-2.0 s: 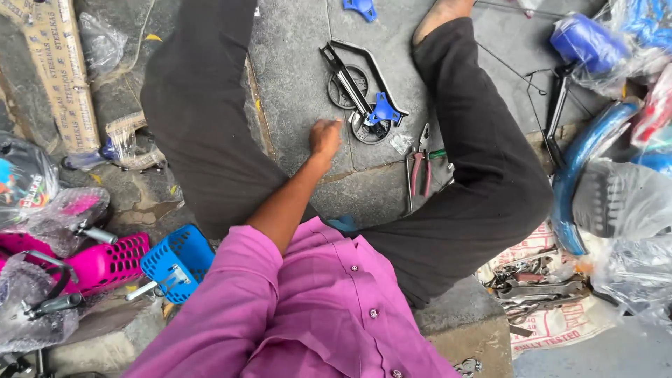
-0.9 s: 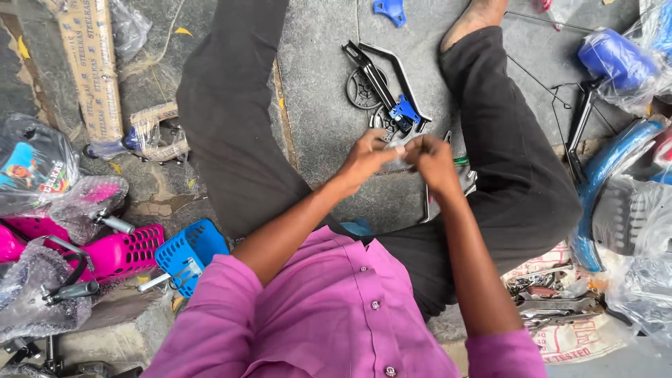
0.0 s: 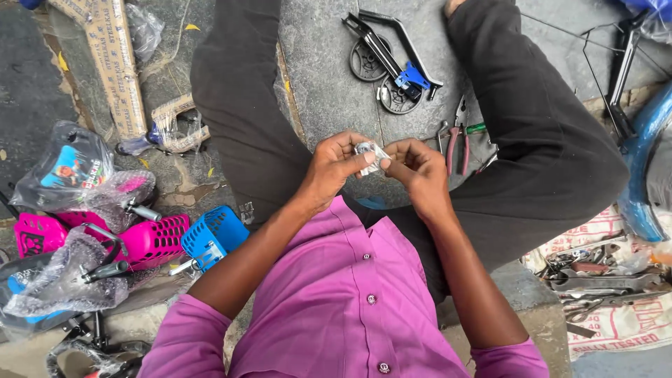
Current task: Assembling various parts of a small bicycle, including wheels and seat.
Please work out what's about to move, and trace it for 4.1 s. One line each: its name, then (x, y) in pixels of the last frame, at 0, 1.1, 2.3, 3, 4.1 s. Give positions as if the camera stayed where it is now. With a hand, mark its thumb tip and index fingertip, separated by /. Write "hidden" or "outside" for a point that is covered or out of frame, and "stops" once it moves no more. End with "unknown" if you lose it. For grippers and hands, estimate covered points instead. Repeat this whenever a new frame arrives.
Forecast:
small clear plastic hardware packet: (370, 158) (384, 137) (380, 154) (378, 155) (372, 149)
left hand: (371, 157)/(373, 147) (376, 142)/(373, 131) (383, 153)/(384, 152) (383, 160)/(379, 154) (370, 145)/(364, 139)
right hand: (383, 162)/(383, 151) (390, 145)/(393, 141) (395, 151)/(404, 124) (433, 130)/(438, 105) (386, 121)/(371, 128)

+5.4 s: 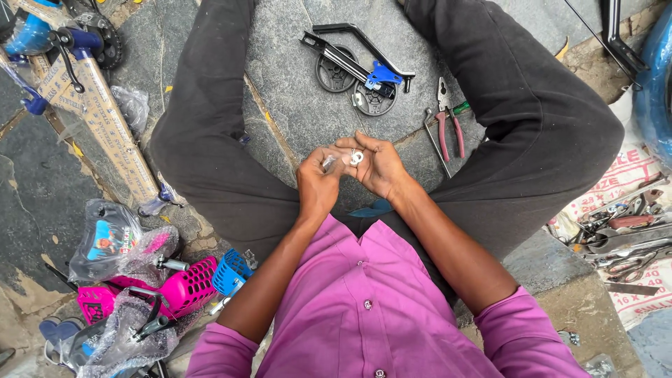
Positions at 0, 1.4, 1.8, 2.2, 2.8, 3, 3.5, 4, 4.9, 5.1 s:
black training wheel bracket: (366, 42) hidden (310, 166) (315, 161) (326, 161) (322, 159) (332, 123) (298, 176) (270, 220) (268, 221)
black training wheel bracket: (340, 60) (340, 60) (340, 60) (323, 91) (268, 104) stops
black plastic training wheel: (374, 97) (374, 97) (374, 97) (374, 97) (374, 97) (374, 97) (374, 97) (374, 97) (342, 126) (356, 109)
small silver washers: (356, 159) (405, 47) stops
left hand: (342, 159)/(340, 156) (341, 177)/(339, 124) (286, 133)/(288, 119) (302, 129)/(304, 126) (320, 137)/(309, 120) (317, 132)/(308, 115) (321, 144)/(316, 109) (263, 212)/(263, 159) (247, 195)/(248, 172) (252, 190)/(254, 167)
right hand: (360, 130)/(341, 142) (363, 165)/(346, 150) (384, 94)/(377, 62) (361, 138)/(364, 103) (412, 45)/(410, 39) (403, 47)/(407, 41) (326, 83)/(322, 79) (266, 168)/(264, 145) (358, 142)/(358, 125) (363, 112)/(367, 108)

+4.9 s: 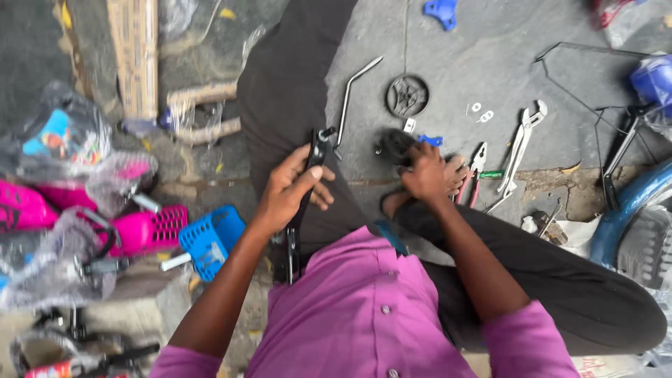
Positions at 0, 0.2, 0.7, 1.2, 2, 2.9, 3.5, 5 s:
black training wheel bracket: (301, 202) (299, 202) (381, 221) (402, 217) (366, 209) (358, 195) (338, 235) (334, 222)
black plastic training wheel: (397, 147) (427, 141) (466, 164) (512, 179) (450, 128) (409, 113) (410, 150) (411, 129)
left hand: (316, 170)/(321, 146) (325, 168)/(329, 144) (421, 205)/(434, 163) (446, 206)/(462, 161) (411, 165)/(414, 143) (376, 158)/(385, 128) (379, 171)/(389, 156) (394, 173)/(388, 146)
right hand: (401, 168)/(409, 154) (430, 147)/(432, 145) (469, 156)/(452, 139) (507, 167)/(485, 139) (527, 121)/(529, 122) (476, 110)/(482, 106) (496, 62)/(500, 60) (535, 77)/(535, 69)

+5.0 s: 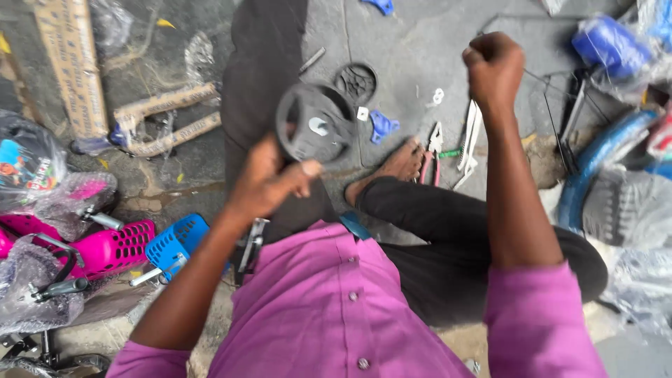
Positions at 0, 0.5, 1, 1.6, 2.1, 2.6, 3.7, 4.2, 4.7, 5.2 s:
black training wheel bracket: (260, 226) (262, 203) (254, 240) (240, 300) (234, 307) hidden hidden hidden (212, 191) (271, 164)
black plastic training wheel: (316, 126) (306, 119) (318, 125) (337, 185) (338, 191) (319, 200) (323, 176) (315, 149) (327, 149) (385, 160)
pink-handled pliers: (433, 152) (433, 152) (433, 152) (433, 152) (433, 152) (433, 152) hidden (460, 215) (464, 230) (482, 296)
small silver axle nut: hidden hidden (400, 74) (350, 190) (337, 197) (325, 202) (327, 176) (321, 151) hidden hidden
left hand: (313, 171)/(312, 145) (299, 156)/(296, 143) (319, 164)/(318, 136) (351, 230)/(333, 189) (351, 236)/(331, 199) (315, 197)/(326, 189) (324, 183)/(315, 155) (317, 160)/(313, 123) (331, 170)/(319, 140) (375, 179)/(370, 144)
right hand: (461, 65)/(462, 58) (427, 122)/(430, 113) (414, 76)/(410, 70) (361, 182)/(356, 154) (359, 195)/(345, 161) (580, 135)/(593, 122) (445, 206)/(444, 208) (427, 187)/(422, 183) (520, 215)/(500, 194) (422, 278)/(398, 268)

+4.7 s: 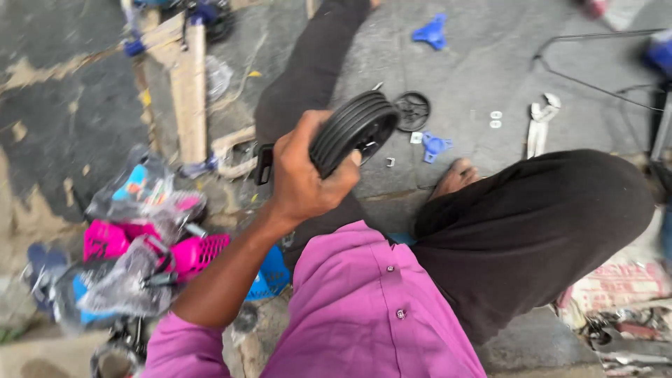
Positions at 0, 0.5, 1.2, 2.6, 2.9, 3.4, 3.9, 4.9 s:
black training wheel bracket: (267, 162) (310, 142) (314, 143) (331, 140) (335, 139) (333, 156) hidden hidden
black plastic training wheel: (355, 132) (404, 141) (403, 143) (411, 133) (422, 140) (435, 129) (438, 149) (449, 179)
pink-handled pliers: (501, 223) (455, 208) (458, 201) (489, 202) (486, 205) (506, 175) (491, 218) (490, 254)
small silver axle nut: hidden hidden hidden hidden hidden hidden (436, 162) (446, 190)
left hand: (359, 151)/(348, 124) (397, 159)/(389, 125) (399, 160)/(391, 128) (410, 152)/(393, 116) (419, 157)/(409, 124) (425, 149)/(415, 121) (423, 174)/(433, 125) (440, 210)/(441, 164)
right hand: (572, 217)/(550, 198) (448, 258)/(427, 252) (446, 255)/(426, 241) (472, 251)/(451, 241) (478, 255)/(463, 245) (509, 240)/(524, 210) (525, 349)/(407, 281) (517, 364)/(456, 329)

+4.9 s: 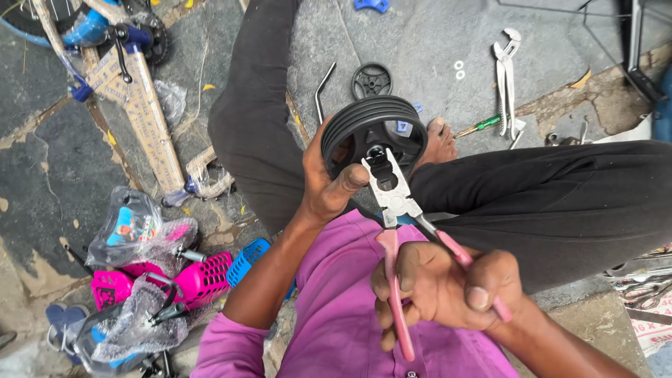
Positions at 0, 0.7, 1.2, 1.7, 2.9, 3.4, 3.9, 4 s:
black training wheel bracket: hidden (277, 49) (292, 83) hidden (255, 124) (264, 110) hidden hidden
black plastic training wheel: (374, 142) (325, 60) outside (287, 7) (344, 45) (370, 44) (402, 22) (404, 16)
blue three-pronged hub cap: (407, 121) (407, 121) (387, 119) outside (149, 75) (208, 77) (270, 58) (275, 54)
pink-handled pliers: (400, 210) (444, 101) (427, 90) (427, 90) hidden hidden hidden hidden
small silver axle nut: (375, 154) (326, 61) outside (290, 9) hidden hidden hidden hidden
left hand: (370, 177)/(367, 129) outside outside (215, 6)/(270, 36) (359, 95)/(350, 37) (364, 120)/(362, 27) (379, 75)/(356, 14) (380, 64)/(355, 8)
right hand: (479, 304)/(415, 289) (421, 136)/(434, 130) (405, 130)/(413, 108) outside (377, 60)/outside (399, 37)/outside (445, 6)/outside (440, 3)/outside

